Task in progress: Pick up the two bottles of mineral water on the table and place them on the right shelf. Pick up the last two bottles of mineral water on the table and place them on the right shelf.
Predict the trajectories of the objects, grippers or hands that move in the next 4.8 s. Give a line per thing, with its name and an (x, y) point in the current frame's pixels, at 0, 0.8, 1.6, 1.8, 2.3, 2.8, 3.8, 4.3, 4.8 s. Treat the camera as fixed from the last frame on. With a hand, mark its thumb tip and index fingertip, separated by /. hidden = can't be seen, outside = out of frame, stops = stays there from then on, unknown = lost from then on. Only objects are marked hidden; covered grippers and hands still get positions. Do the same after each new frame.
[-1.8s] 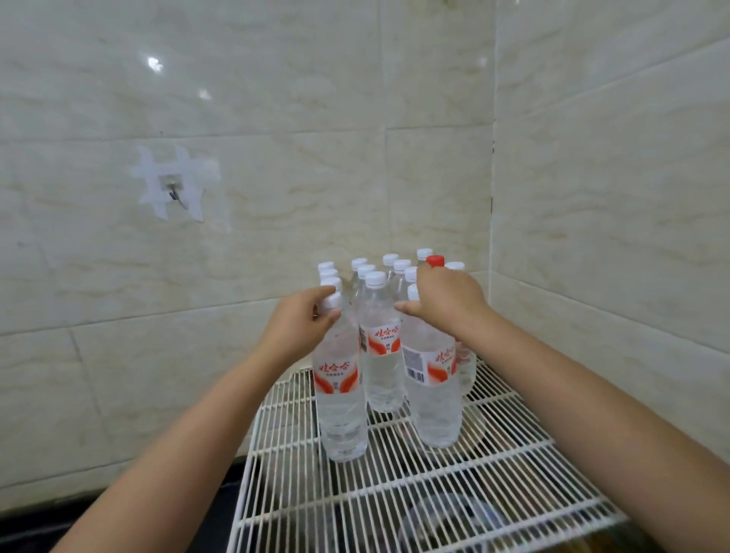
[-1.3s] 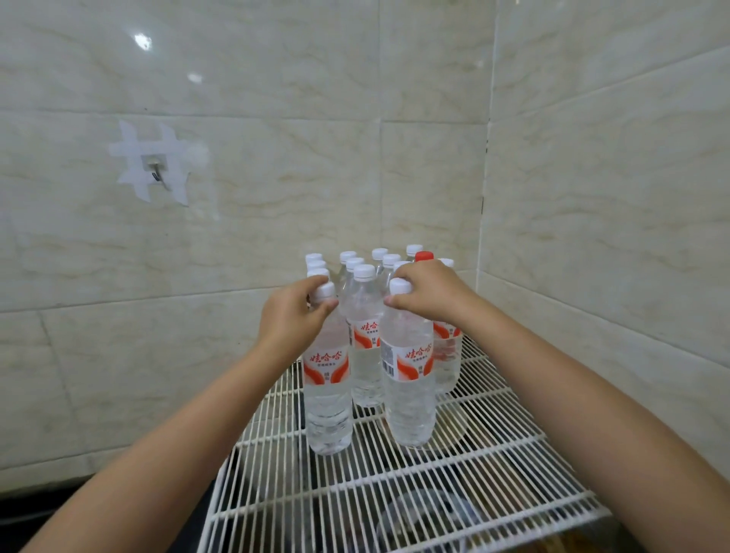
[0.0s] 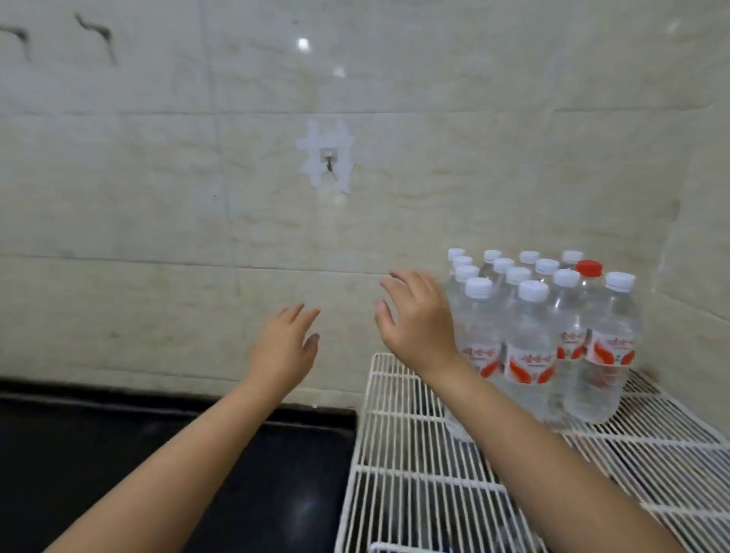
left hand: (318, 325)/(316, 297) outside outside outside outside outside outside outside outside
right hand: (381, 302)/(380, 294) outside outside outside outside outside outside outside outside

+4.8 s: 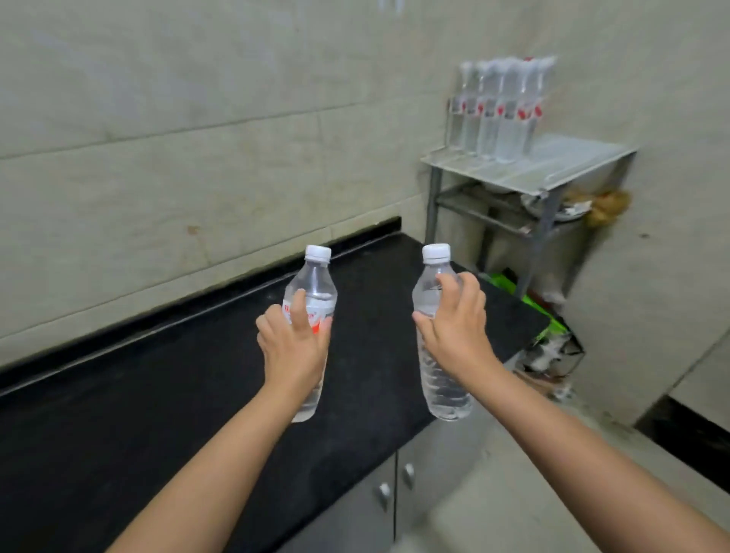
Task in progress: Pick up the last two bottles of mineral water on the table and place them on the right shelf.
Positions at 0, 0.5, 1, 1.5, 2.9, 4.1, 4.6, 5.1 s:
clear water bottle with white cap and red-white label: (307, 335) (526, 155) (586, 89) (588, 100) (585, 102) (569, 99) stops
clear water bottle with white cap and red-white label: (441, 334) (637, 165) (669, 86) (608, 99) (595, 106) (577, 100) (568, 105) (568, 103)
left hand: (331, 323)/(304, 298) (540, 150)/(519, 125) (608, 73)/(580, 70) (598, 93)/(583, 85) (590, 60)/(572, 62) (568, 64)/(559, 65) (568, 65)/(555, 54) (570, 65)/(541, 53)
right hand: (413, 314)/(433, 276) (621, 143)/(648, 111) (665, 66)/(687, 40) (607, 84)/(612, 66) (596, 64)/(595, 62) (583, 66)/(576, 64) (573, 67)/(564, 54) (575, 70)/(564, 59)

